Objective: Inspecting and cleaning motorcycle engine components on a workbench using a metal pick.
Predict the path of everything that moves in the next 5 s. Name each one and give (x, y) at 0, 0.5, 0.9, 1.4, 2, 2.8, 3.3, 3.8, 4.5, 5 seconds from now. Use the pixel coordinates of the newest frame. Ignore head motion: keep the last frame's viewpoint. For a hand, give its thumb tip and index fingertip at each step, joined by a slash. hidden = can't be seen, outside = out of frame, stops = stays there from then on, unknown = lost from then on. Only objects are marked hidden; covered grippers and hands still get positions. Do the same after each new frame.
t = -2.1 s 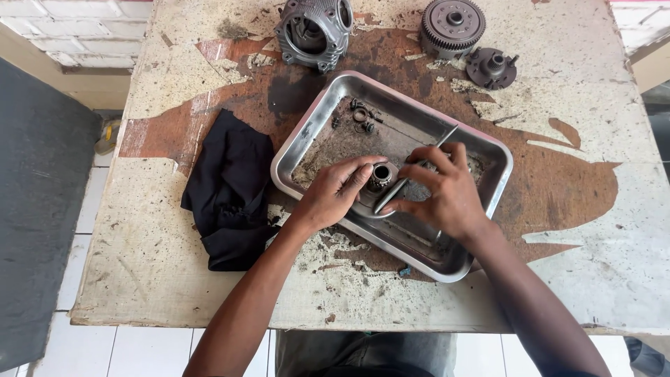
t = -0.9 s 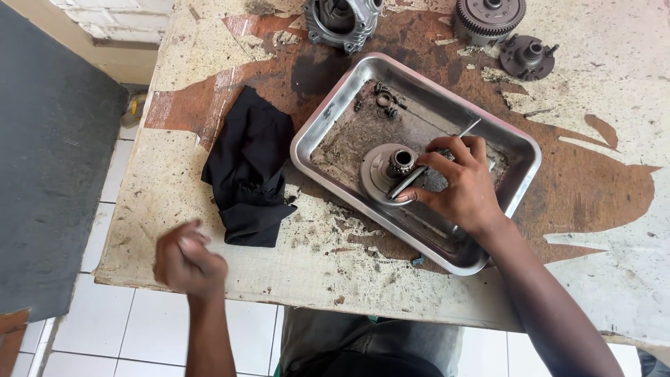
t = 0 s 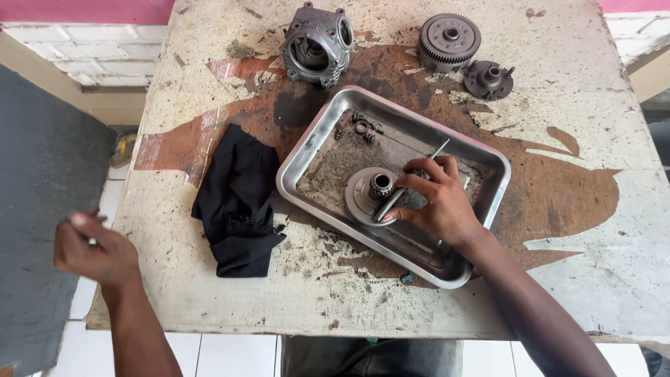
long metal pick: (410, 181) (432, 168) (434, 166) (412, 181) (414, 175) (405, 189) (400, 195) (410, 187) (416, 180) (408, 186)
left hand: (77, 216)/(99, 215) (377, 190)/(384, 169) (377, 189)/(383, 169) (372, 182)/(381, 168) (372, 183)/(382, 169) (373, 183)/(383, 169) (373, 182)/(383, 168) (373, 183)/(384, 169) (382, 192)/(381, 163) (381, 194)/(376, 169)
right hand: (388, 221)/(395, 187) (403, 196)/(415, 170) (404, 195)/(417, 170) (391, 205)/(396, 184) (395, 202)/(401, 180) (388, 211)/(396, 188) (383, 218)/(394, 191) (390, 212)/(403, 184) (392, 207)/(404, 179) (382, 218)/(398, 176)

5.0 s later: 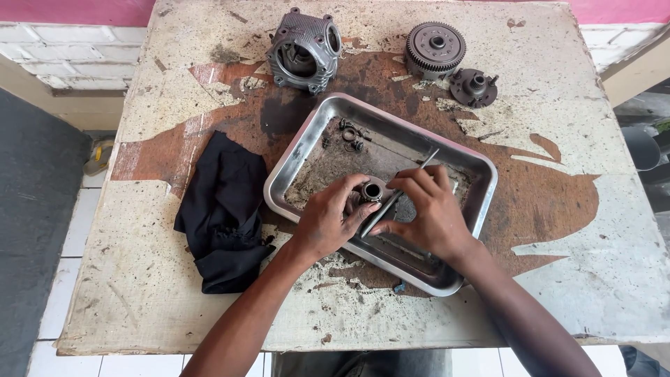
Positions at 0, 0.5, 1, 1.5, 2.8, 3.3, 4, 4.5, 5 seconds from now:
long metal pick: (399, 194) (393, 198) (399, 192) (409, 185) (398, 198) (405, 189) (405, 189) (399, 195) (397, 195)
left hand: (372, 203)/(366, 178) (369, 201)/(368, 177) (367, 202)/(367, 177) (356, 191)/(366, 179) (350, 185)/(362, 182) (357, 187)/(364, 181) (370, 204)/(365, 179) stops

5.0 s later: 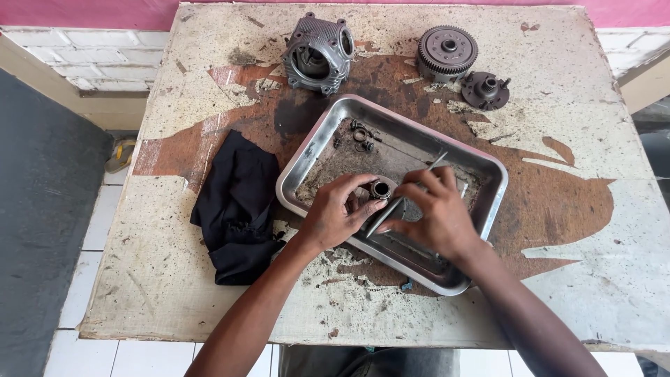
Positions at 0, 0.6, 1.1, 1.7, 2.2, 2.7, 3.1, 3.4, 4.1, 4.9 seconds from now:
right hand: (380, 227)/(397, 195) (384, 228)/(398, 197) (385, 226)/(397, 198) (380, 229)/(394, 200) (377, 230)/(390, 202) (379, 232)/(391, 202) (381, 229)/(393, 202) (392, 215)/(407, 187) (380, 231)/(392, 201) (384, 226)/(398, 197)

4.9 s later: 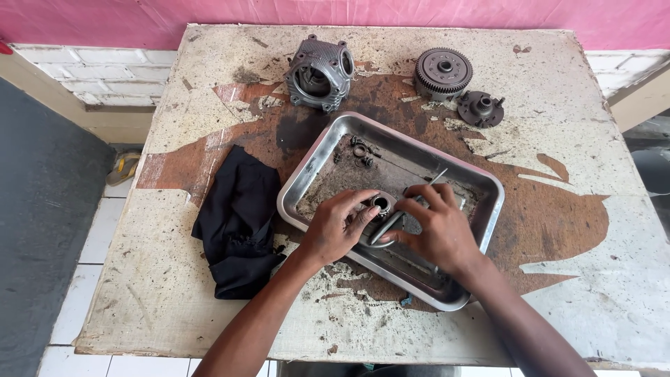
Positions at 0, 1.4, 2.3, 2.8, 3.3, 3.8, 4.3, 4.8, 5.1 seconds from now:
long metal pick: (407, 207) (400, 214) (398, 216) (398, 215) (404, 210) (417, 198) (413, 199) (408, 210) (447, 182)
right hand: (383, 239)/(397, 211) (377, 245)/(393, 211) (374, 247)/(392, 215) (376, 247)/(394, 215) (380, 241)/(397, 210) (391, 228)/(408, 199) (390, 229)/(402, 203) (388, 238)/(396, 213) (417, 205)/(431, 184)

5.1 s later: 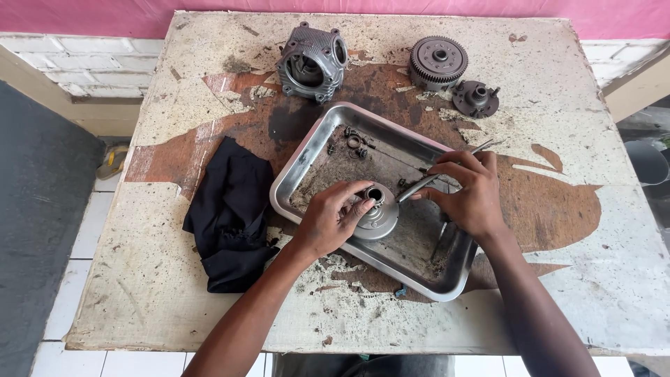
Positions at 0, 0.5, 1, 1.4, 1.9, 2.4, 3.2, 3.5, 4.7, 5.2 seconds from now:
long metal pick: (444, 172) (409, 194) (409, 196) (413, 191) (413, 192) (405, 202) (421, 182) (409, 193) (422, 183) (422, 184)
right hand: (413, 196)/(427, 174) (388, 220)/(394, 198) (391, 225)/(394, 200) (392, 215)/(397, 194) (392, 213)/(397, 193) (388, 222)/(389, 203) (397, 208)/(404, 185) (389, 218)/(395, 195) (399, 207)/(408, 187) (400, 208)/(410, 186)

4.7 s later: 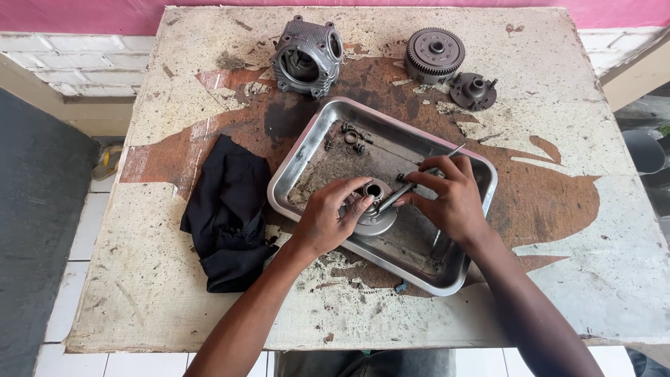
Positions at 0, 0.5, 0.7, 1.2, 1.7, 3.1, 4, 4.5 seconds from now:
long metal pick: (420, 178) (420, 179) (400, 196) (400, 196) (399, 196) (408, 188) (420, 179) (418, 180)
right hand: (397, 203)/(406, 182) (398, 203)/(407, 181) (384, 219)/(388, 200) (384, 220)/(390, 200) (383, 221)/(389, 199) (388, 213)/(395, 193) (397, 203)/(407, 183) (396, 204)/(405, 182)

